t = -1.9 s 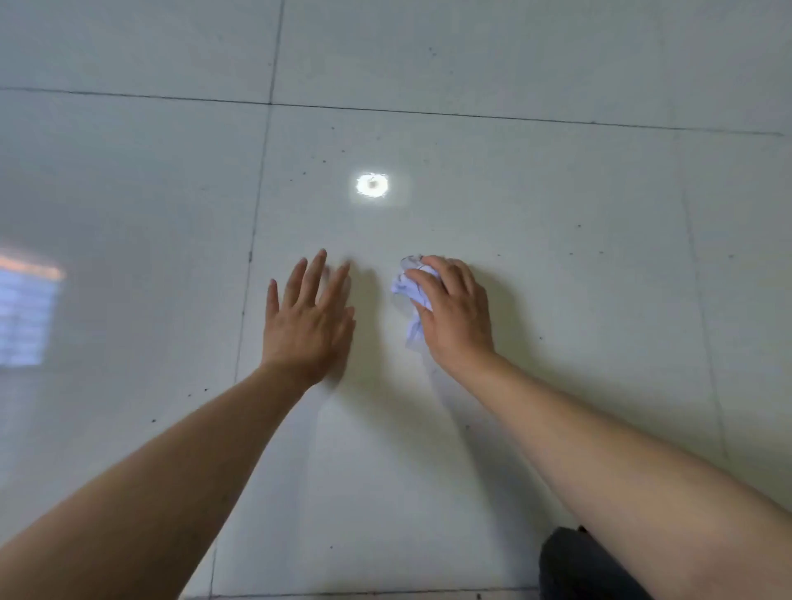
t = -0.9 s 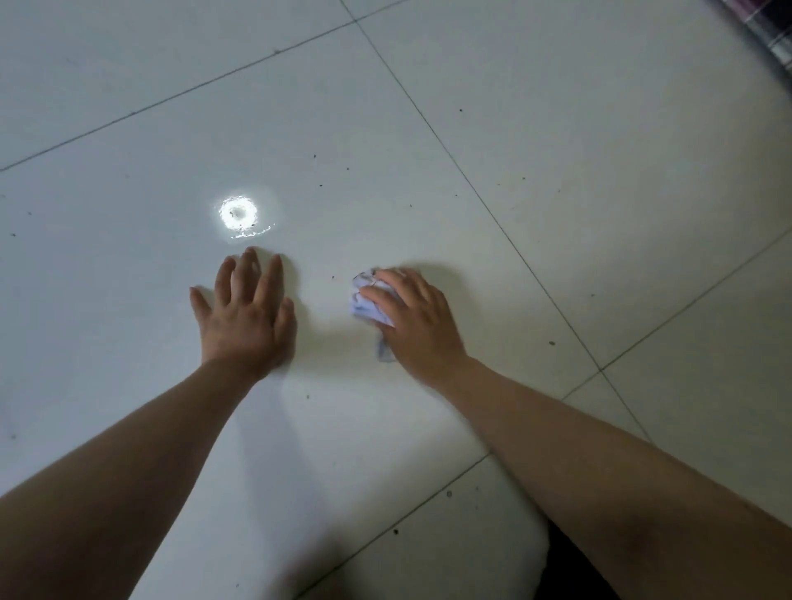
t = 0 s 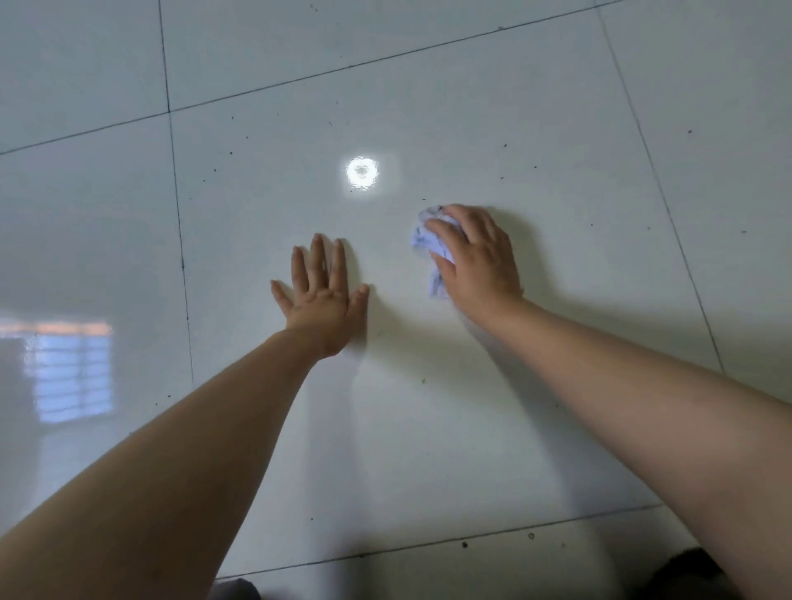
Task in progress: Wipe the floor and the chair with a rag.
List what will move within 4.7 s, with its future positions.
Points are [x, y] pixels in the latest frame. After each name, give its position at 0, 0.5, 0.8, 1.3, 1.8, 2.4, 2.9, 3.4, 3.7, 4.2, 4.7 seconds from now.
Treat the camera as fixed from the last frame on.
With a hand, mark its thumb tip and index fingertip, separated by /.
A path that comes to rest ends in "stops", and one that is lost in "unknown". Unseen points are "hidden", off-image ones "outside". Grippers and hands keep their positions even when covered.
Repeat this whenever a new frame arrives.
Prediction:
pale lavender rag: [436, 242] [429, 222] [401, 228] [420, 257] [393, 289] [401, 276] [340, 225] [393, 221] [320, 243] [296, 259] [285, 314]
left hand: [362, 282]/[336, 238] [364, 285]/[336, 239] [365, 286]/[337, 238] [361, 294]/[338, 245] [335, 303]/[305, 255] [332, 301]/[303, 249] [333, 301]/[303, 251] [298, 305]/[261, 252] [264, 343]/[215, 294] [266, 346]/[213, 292] [242, 373]/[194, 336]
right hand: [439, 251]/[432, 225] [428, 232]/[423, 205] [405, 245]/[402, 218] [425, 279]/[421, 243] [399, 306]/[385, 269] [405, 282]/[395, 254] [340, 235]/[337, 210] [390, 222]/[393, 194] [319, 255]/[318, 230] [299, 271]/[290, 244] [304, 328]/[277, 300]

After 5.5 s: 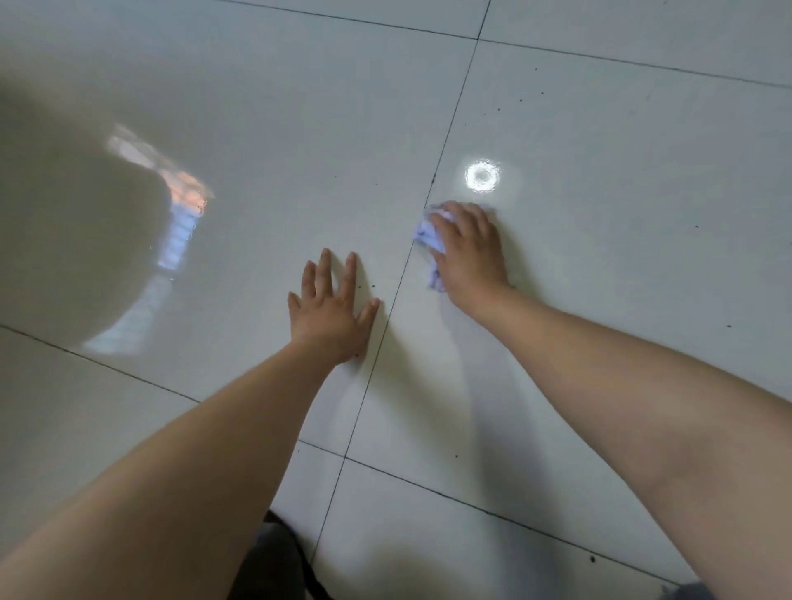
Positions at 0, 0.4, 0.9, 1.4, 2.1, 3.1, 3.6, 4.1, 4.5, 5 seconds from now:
pale lavender rag: [434, 239] [431, 223] [343, 247] [258, 251] [146, 253] [327, 270] [452, 315] [542, 234] [616, 294] [596, 212]
left hand: [374, 295]/[349, 250] [373, 296]/[349, 251] [272, 280]/[275, 233] [187, 284]/[176, 252] [133, 291]/[111, 266] [252, 278]/[255, 243] [368, 297]/[381, 257] [431, 262]/[445, 222] [507, 304]/[511, 254] [498, 305]/[507, 251]
right hand: [438, 274]/[430, 225] [437, 248]/[434, 208] [357, 254]/[335, 222] [251, 248]/[253, 224] [154, 267]/[139, 239] [339, 289]/[323, 253] [456, 331]/[451, 295] [538, 247]/[549, 219] [603, 306]/[624, 280] [588, 218]/[608, 197]

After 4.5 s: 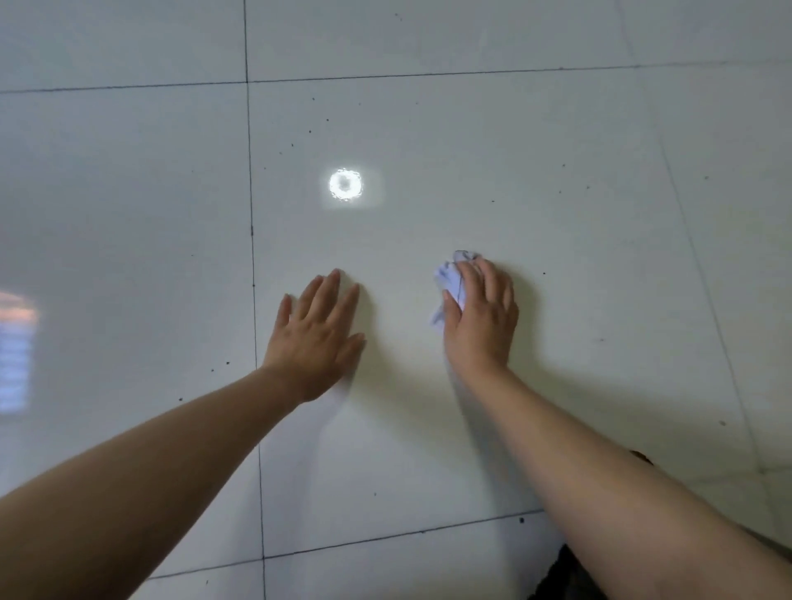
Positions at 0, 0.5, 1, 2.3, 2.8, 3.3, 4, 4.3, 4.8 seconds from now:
pale lavender rag: [453, 282] [412, 215] [497, 271] hidden hidden hidden hidden hidden hidden
left hand: [363, 331]/[352, 280] [359, 332]/[348, 278] [347, 328]/[336, 276] unknown
right hand: [447, 296]/[455, 267] [408, 222]/[417, 198] [487, 285]/[496, 257] unknown

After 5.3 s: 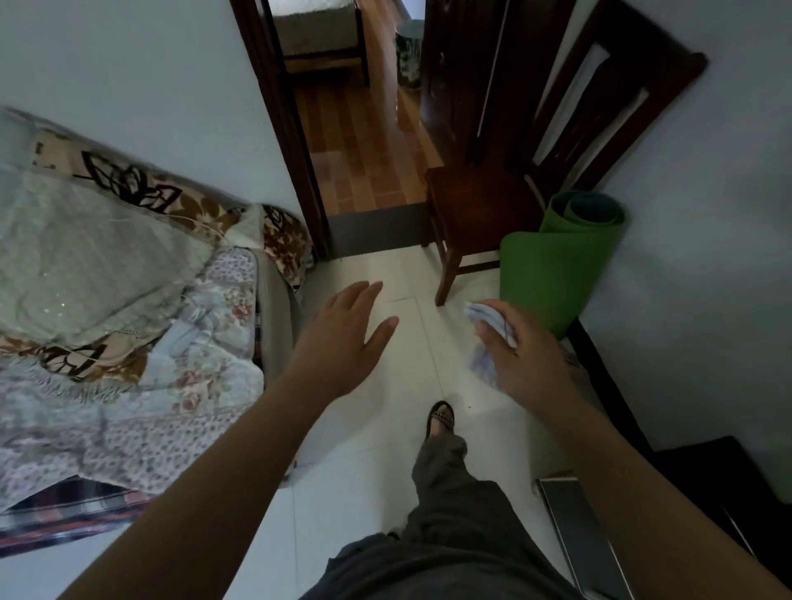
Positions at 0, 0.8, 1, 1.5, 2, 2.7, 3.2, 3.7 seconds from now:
pale lavender rag: [490, 334] [440, 153] [440, 121] [467, 98] [505, 73] [517, 101] [498, 182] [496, 201]
left hand: [393, 318]/[379, 281] [392, 141]/[383, 136] [389, 106]/[385, 105] [431, 81]/[431, 81] [480, 47]/[481, 51] [508, 77]/[518, 84] [490, 167]/[501, 167] [483, 194]/[500, 189]
right hand: [476, 324]/[472, 309] [432, 145]/[430, 146] [431, 115]/[435, 114] [461, 93]/[465, 91] [501, 64]/[505, 68] [519, 93]/[526, 102] [499, 179]/[506, 180] [489, 200]/[501, 200]

